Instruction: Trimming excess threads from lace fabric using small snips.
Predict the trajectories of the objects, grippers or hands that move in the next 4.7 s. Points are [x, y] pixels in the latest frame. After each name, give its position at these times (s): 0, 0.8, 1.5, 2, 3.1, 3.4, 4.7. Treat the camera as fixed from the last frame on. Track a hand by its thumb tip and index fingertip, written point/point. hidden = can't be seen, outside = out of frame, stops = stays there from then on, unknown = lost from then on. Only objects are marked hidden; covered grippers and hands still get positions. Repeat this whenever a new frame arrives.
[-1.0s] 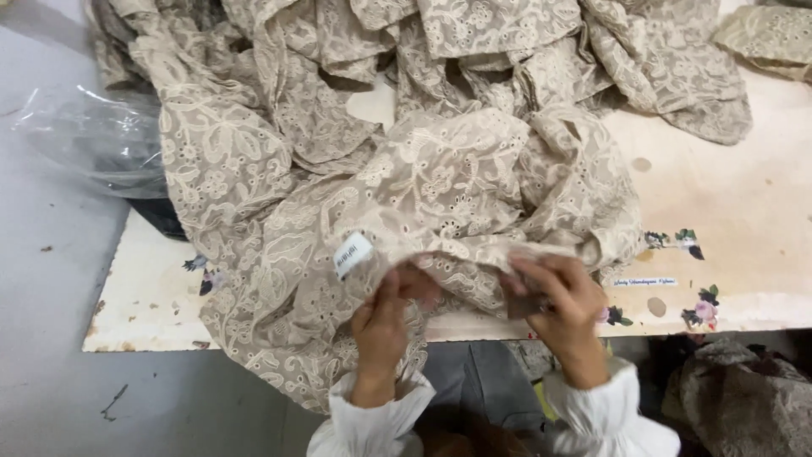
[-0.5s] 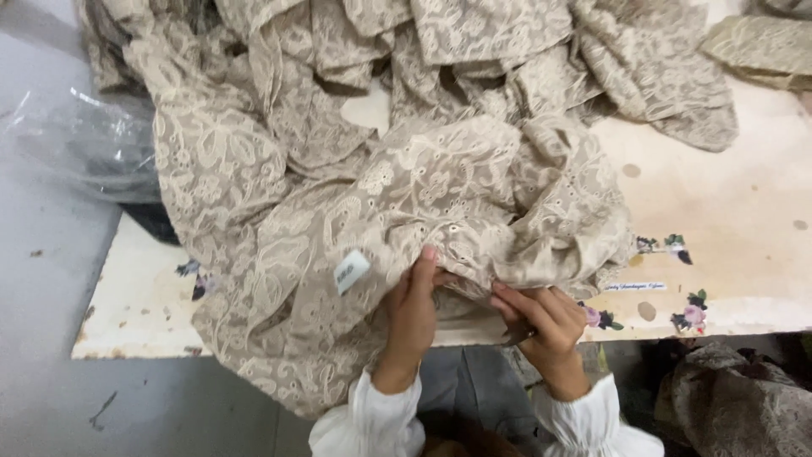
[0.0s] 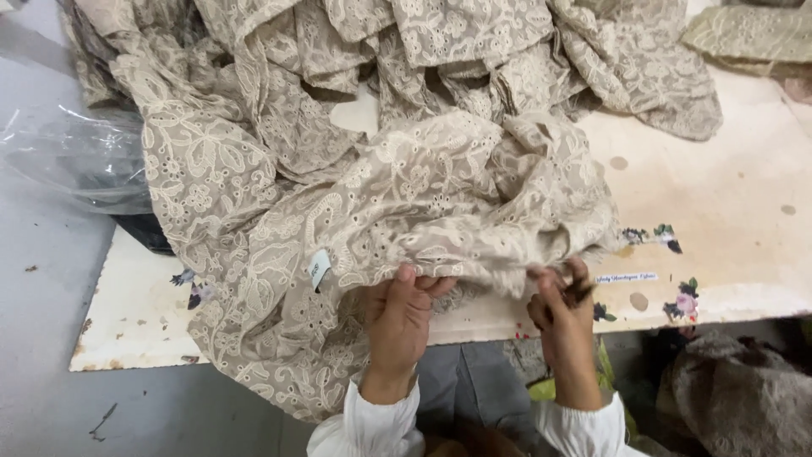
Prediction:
beige embroidered lace garment: [406, 218] [427, 227] [442, 248] [431, 260] [428, 257] [444, 263] [474, 255]
small dark thread snips: [579, 292] [672, 326] [735, 367] [753, 377] [784, 332] [809, 334] [678, 255]
left hand: [405, 272]/[423, 277] [440, 315]/[444, 332] [498, 397]/[491, 424] unknown
right hand: [550, 274]/[567, 264] [620, 279]/[651, 293] [675, 323]/[701, 332] [699, 332]/[719, 346] [755, 286]/[762, 299] [760, 283]/[777, 297] [640, 227]/[623, 234]

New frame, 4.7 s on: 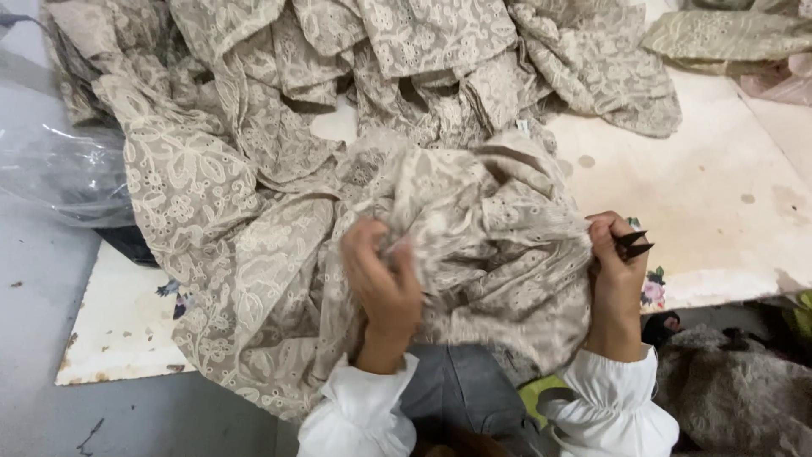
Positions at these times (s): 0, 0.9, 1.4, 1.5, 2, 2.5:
beige embroidered lace garment: [444, 254] [439, 247] [438, 234] [436, 242] stops
small dark thread snips: [632, 245] [559, 276] [622, 206] [621, 208] [531, 267] [559, 271]
left hand: [419, 249]/[406, 242] [377, 185]/[378, 170] [390, 216]/[390, 208] [393, 223]/[391, 226] [451, 248]/[427, 235] [488, 253]/[468, 287]
right hand: [596, 221]/[583, 228] [520, 282]/[533, 254] [590, 200]/[589, 205] [591, 199]/[587, 207] [501, 259]/[495, 248] [507, 277]/[506, 246]

